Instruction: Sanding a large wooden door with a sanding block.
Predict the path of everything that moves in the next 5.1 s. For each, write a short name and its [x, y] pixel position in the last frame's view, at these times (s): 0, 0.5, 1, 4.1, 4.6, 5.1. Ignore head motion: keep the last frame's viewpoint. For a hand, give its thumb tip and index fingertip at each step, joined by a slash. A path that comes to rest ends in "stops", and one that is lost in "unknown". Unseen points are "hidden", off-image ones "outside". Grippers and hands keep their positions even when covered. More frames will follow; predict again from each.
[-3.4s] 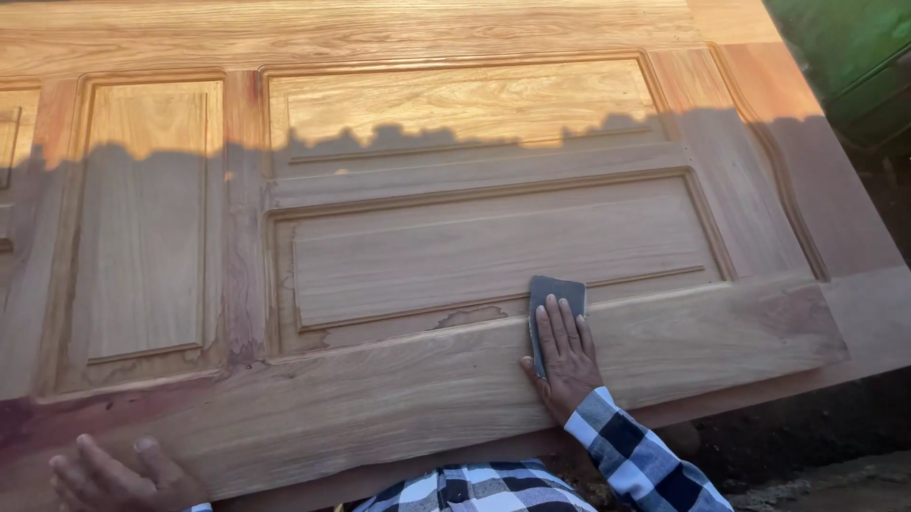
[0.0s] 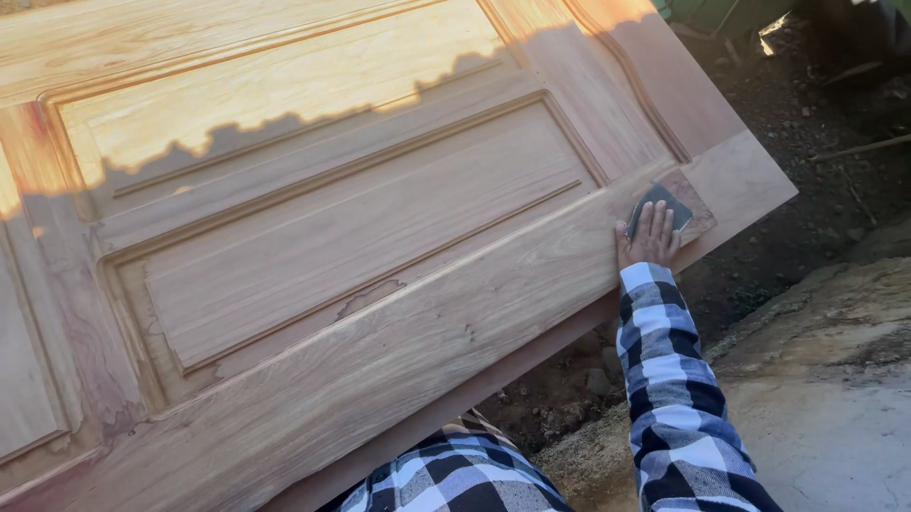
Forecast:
dark gray sanding block: [656, 220] [380, 350] [516, 324] [717, 203] [658, 195] [580, 246]
right hand: [616, 223]/[650, 201] [354, 404]/[360, 340] [467, 340]/[506, 298] [678, 201]/[711, 185] [629, 216]/[646, 181] [548, 279]/[568, 233]

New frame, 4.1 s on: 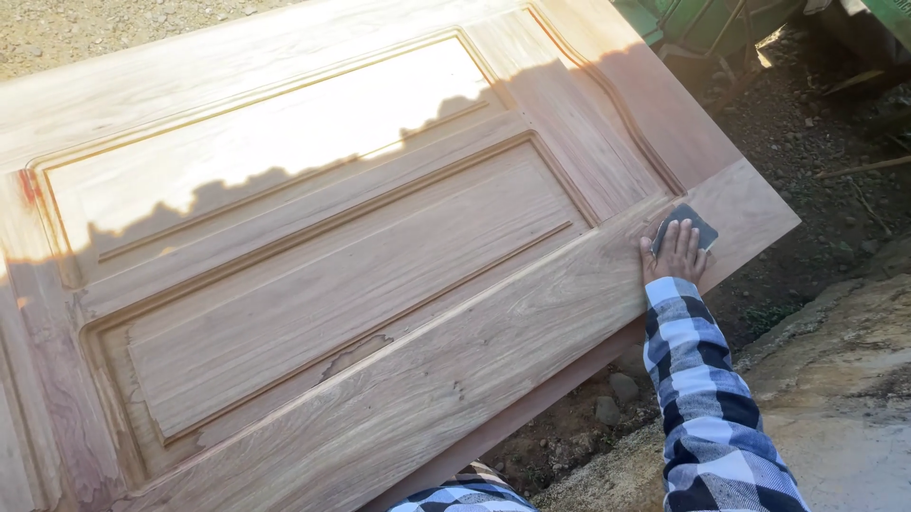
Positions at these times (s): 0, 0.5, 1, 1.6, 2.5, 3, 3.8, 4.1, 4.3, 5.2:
dark gray sanding block: [682, 239] [614, 235] [527, 295] [551, 338] outside outside outside outside outside outside
right hand: [640, 238]/[676, 218] [583, 258]/[601, 219] [493, 332]/[515, 281] [507, 367]/[534, 321] outside [253, 501]/[253, 452] [242, 450]/[228, 420] [173, 504]/[148, 476] outside outside

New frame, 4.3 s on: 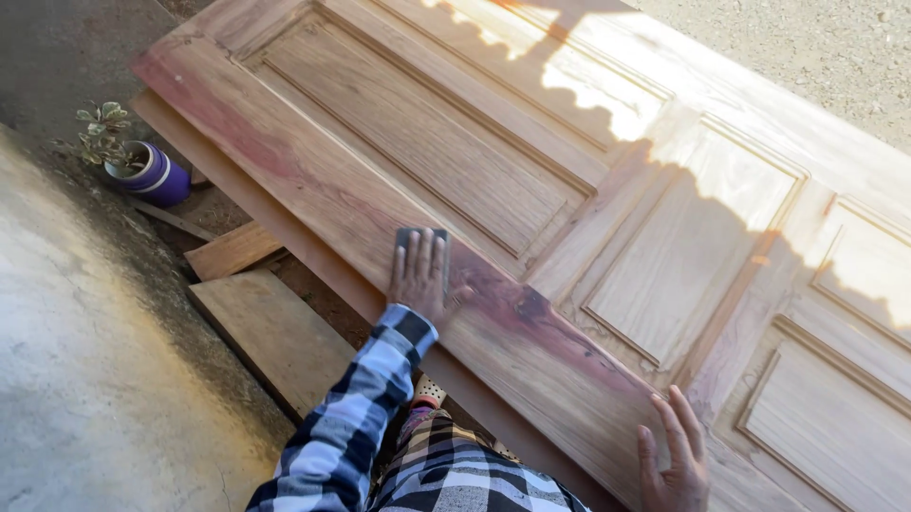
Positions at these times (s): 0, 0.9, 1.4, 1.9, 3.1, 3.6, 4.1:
dark gray sanding block: [421, 265] [374, 200] [345, 202] [514, 314] [361, 181] [237, 71] [200, 40]
left hand: [469, 291]/[438, 238] [408, 240]/[393, 187] [372, 241]/[366, 192] [527, 375]/[537, 307] [390, 227]/[387, 172] [272, 95]/[259, 58] [235, 56]/[212, 23]
right hand: [641, 429]/[657, 399] [576, 371]/[611, 350] [574, 363]/[608, 341] [576, 357]/[610, 330] [551, 319]/[573, 302] unknown

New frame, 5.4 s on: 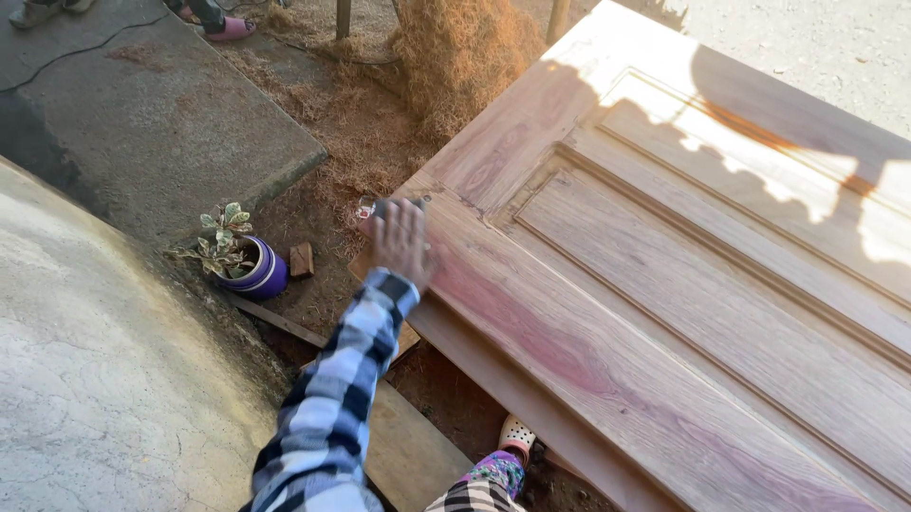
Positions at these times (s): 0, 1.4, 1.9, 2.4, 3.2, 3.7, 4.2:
dark gray sanding block: [399, 230] [553, 338] [408, 222] [582, 344] [640, 375] outside [719, 435]
left hand: [441, 249]/[416, 207] [577, 392]/[579, 317] [460, 245]/[429, 202] [600, 340]/[576, 278] [519, 272]/[494, 228] [517, 265]/[490, 230] [564, 309]/[562, 265]

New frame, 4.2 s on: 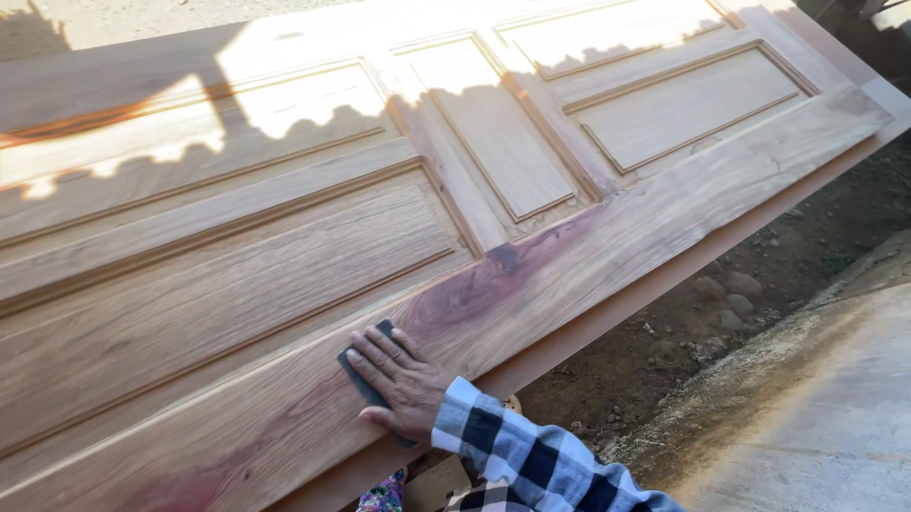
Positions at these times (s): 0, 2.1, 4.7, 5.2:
dark gray sanding block: [383, 378] [630, 245] [751, 142] [680, 193]
left hand: [191, 459]/[129, 440] [398, 369]/[355, 342] unknown
right hand: [364, 413]/[357, 346] [620, 266]/[608, 226] [726, 142]/[739, 121] [676, 210]/[661, 175]

